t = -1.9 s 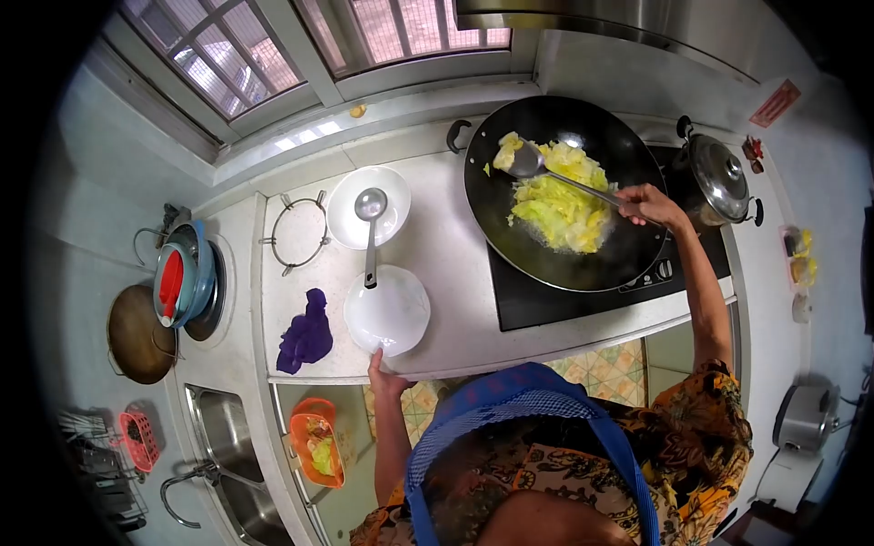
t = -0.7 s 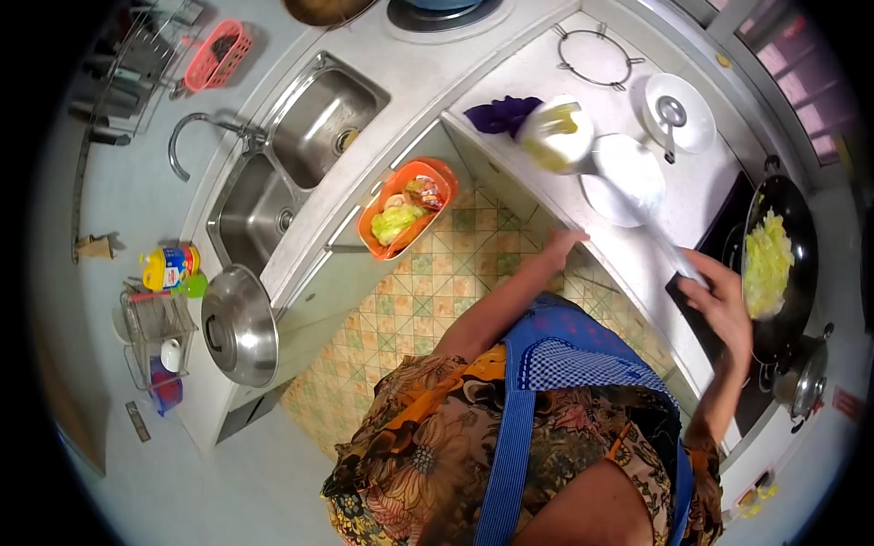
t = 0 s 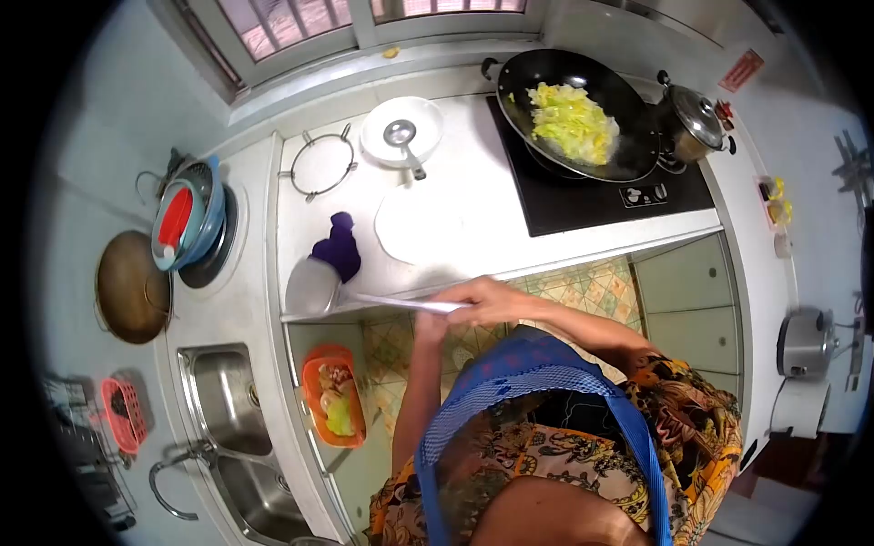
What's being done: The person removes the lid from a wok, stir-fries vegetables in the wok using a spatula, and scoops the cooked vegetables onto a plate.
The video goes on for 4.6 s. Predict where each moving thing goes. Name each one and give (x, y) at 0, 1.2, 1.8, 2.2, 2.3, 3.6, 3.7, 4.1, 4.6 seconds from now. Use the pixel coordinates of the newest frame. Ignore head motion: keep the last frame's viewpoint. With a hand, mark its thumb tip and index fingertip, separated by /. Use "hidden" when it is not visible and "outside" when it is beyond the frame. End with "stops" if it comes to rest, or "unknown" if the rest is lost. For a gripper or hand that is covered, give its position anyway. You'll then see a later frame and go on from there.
metal spatula: (371, 299) (577, 125) (584, 133) (503, 165) (419, 260) (635, 129) (617, 122) (621, 103) (636, 95)
chopped cabbage: (574, 124) (574, 124) (574, 124) (574, 124) (574, 124) (573, 115) stops
left hand: (435, 296)/(438, 287) (433, 254)/(433, 269) (427, 256)/(437, 250) (439, 262)/(429, 295) (437, 261)/(429, 294) (434, 255)/(429, 257) (434, 254)/(428, 258) (434, 250)/(436, 254) (434, 247)/(436, 252)
right hand: (452, 323)/(437, 307) (624, 162)/(618, 159) (634, 175)/(627, 166) (599, 209)/(584, 188) (518, 270)/(497, 251) (670, 144)/(671, 146) (644, 140)/(641, 137) (667, 134)/(660, 117) (672, 102)/(664, 97)

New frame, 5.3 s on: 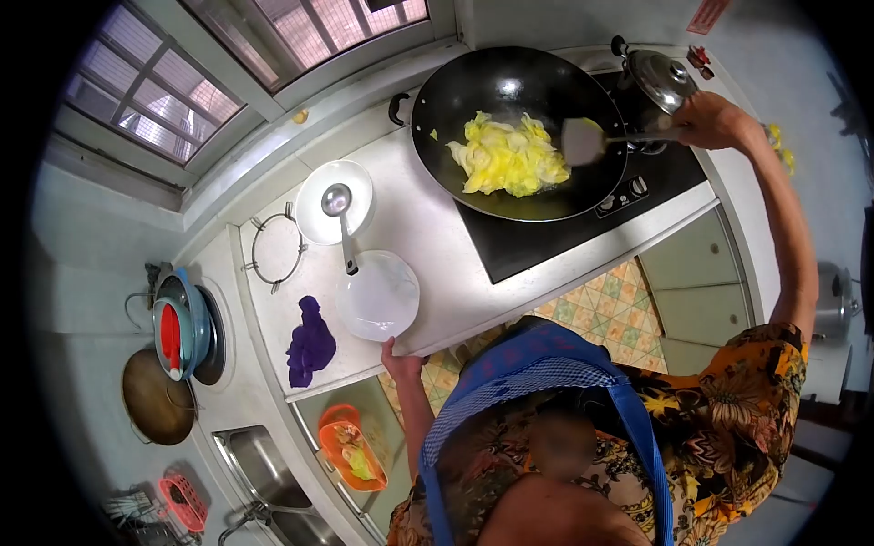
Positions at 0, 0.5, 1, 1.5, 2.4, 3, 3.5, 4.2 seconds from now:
metal spatula: (624, 138) (542, 166) (498, 174) (587, 166) (573, 159) (592, 116) (550, 154) (545, 142)
chopped cabbage: (508, 154) (503, 145) (501, 133) (507, 144) (499, 137) (508, 137) (514, 139) (519, 139)
right hand: (680, 129)/(680, 125) (603, 180)/(591, 179) (534, 196)/(523, 194) (634, 192)/(624, 184) (629, 185)/(620, 168) (665, 152)/(639, 124) (634, 188)/(607, 164) (618, 200)/(592, 160)

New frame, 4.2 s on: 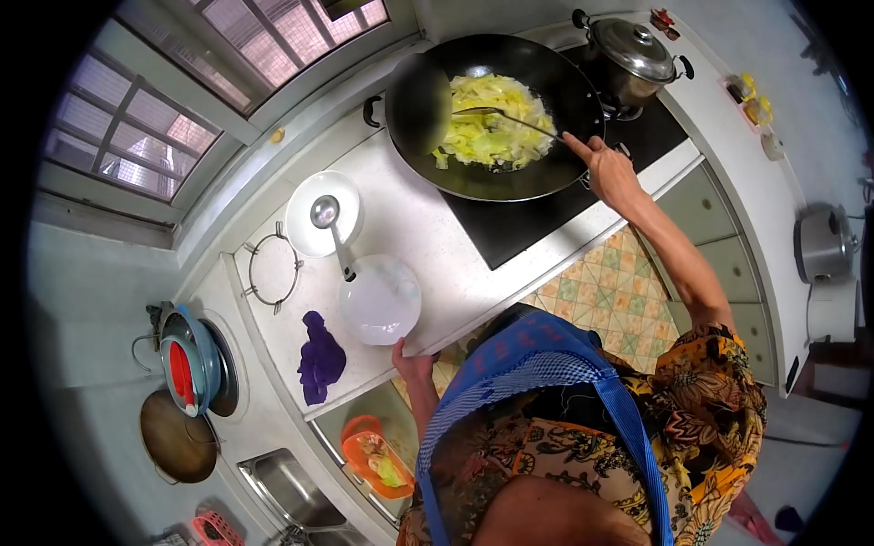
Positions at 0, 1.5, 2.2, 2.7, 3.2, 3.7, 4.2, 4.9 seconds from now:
metal spatula: (520, 121) (509, 100) (573, 149) (535, 154) (531, 131) (608, 186) (599, 186) (558, 142)
right hand: (602, 167)/(570, 132) (560, 134)/(539, 110) (618, 201)/(603, 166) (591, 207)/(572, 174) (593, 180)/(573, 151) (679, 244)/(659, 212) (669, 242)/(649, 210) (641, 198)/(620, 164)

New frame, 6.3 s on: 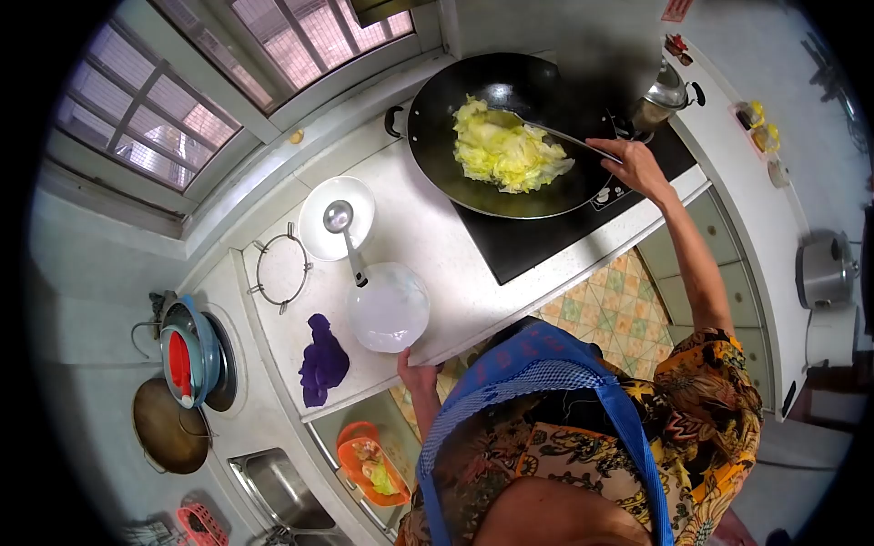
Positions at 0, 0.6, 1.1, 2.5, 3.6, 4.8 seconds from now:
metal spatula: (554, 132) (539, 183) (538, 204) (534, 159) (538, 151) (568, 154)
right hand: (608, 161)/(593, 136) (580, 243)/(570, 212) (603, 198)/(608, 182) (596, 204)/(576, 178) (602, 187)/(577, 161) (613, 189)/(607, 175)

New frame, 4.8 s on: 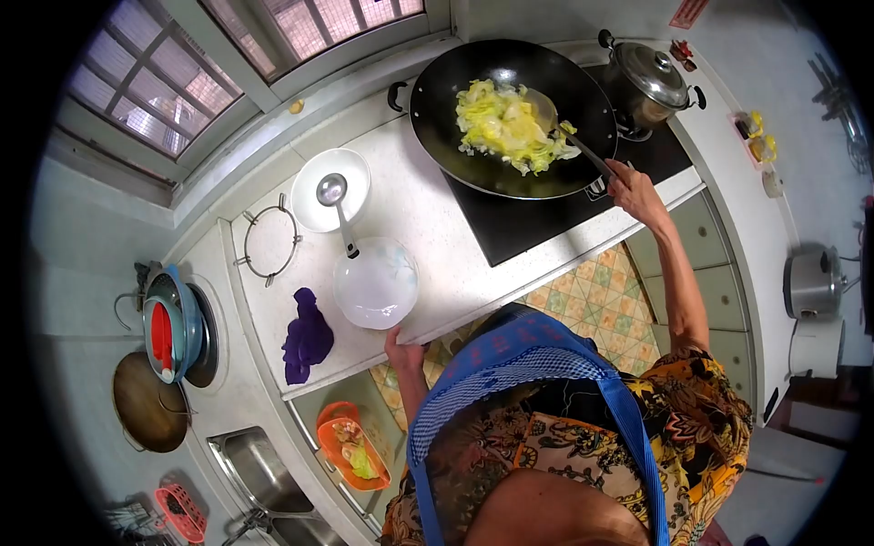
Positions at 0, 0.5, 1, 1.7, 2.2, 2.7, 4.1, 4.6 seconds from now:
metal spatula: (572, 139) (620, 126) (578, 119) (510, 92) (614, 119) (535, 154) (579, 144) (557, 162)
chopped cabbage: (511, 127) (501, 132) (501, 132) (495, 132) (493, 139) (494, 132) (510, 129) (515, 128)
right hand: (615, 177)/(609, 163) (662, 143)/(650, 129) (652, 134)/(637, 127) (576, 101)/(565, 89) (673, 109)/(663, 102) (596, 159)/(585, 153) (644, 170)/(628, 166) (604, 177)/(590, 171)

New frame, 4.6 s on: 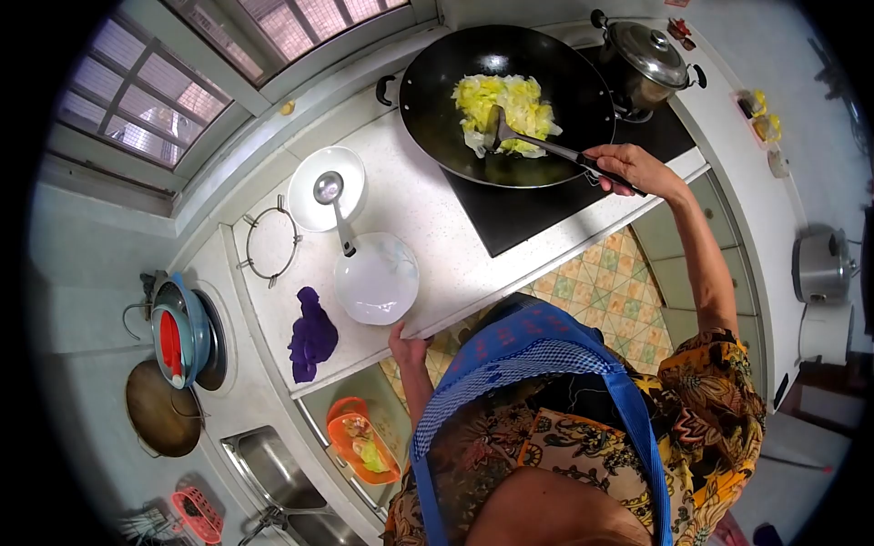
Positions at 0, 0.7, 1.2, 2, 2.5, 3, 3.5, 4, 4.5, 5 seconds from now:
metal spatula: (552, 147) (533, 132) (527, 126) (602, 144) (580, 93) (593, 125) (598, 124) (545, 77) (575, 81) (546, 116)
chopped cabbage: (505, 115) (503, 115) (502, 112) (517, 108) (494, 116) (496, 110) (496, 110) (494, 101) (482, 99) (478, 96)
white plate with faint pattern: (376, 278) (376, 278) (376, 278) (376, 278) (376, 278) (376, 278) (376, 278) (403, 253) (408, 250) (413, 246)
steel ladle: (337, 210) (337, 210) (337, 210) (337, 210) (337, 210) (330, 212) (315, 210) stops
left hand: (400, 321)/(407, 312) (400, 322)/(405, 312) (400, 322)/(405, 312) (395, 321)/(403, 309) (390, 342)/(368, 355) (330, 248)/(341, 244) (349, 303)/(345, 305) (390, 291)/(386, 280) stops
right hand: (600, 161)/(586, 155) (588, 147)/(574, 140) (579, 140)/(565, 135) (666, 133)/(648, 123) (653, 96)/(629, 78) (670, 134)/(661, 122) (668, 132)/(660, 120) (600, 81)/(590, 74) (654, 89)/(629, 74) (593, 136)/(589, 122)

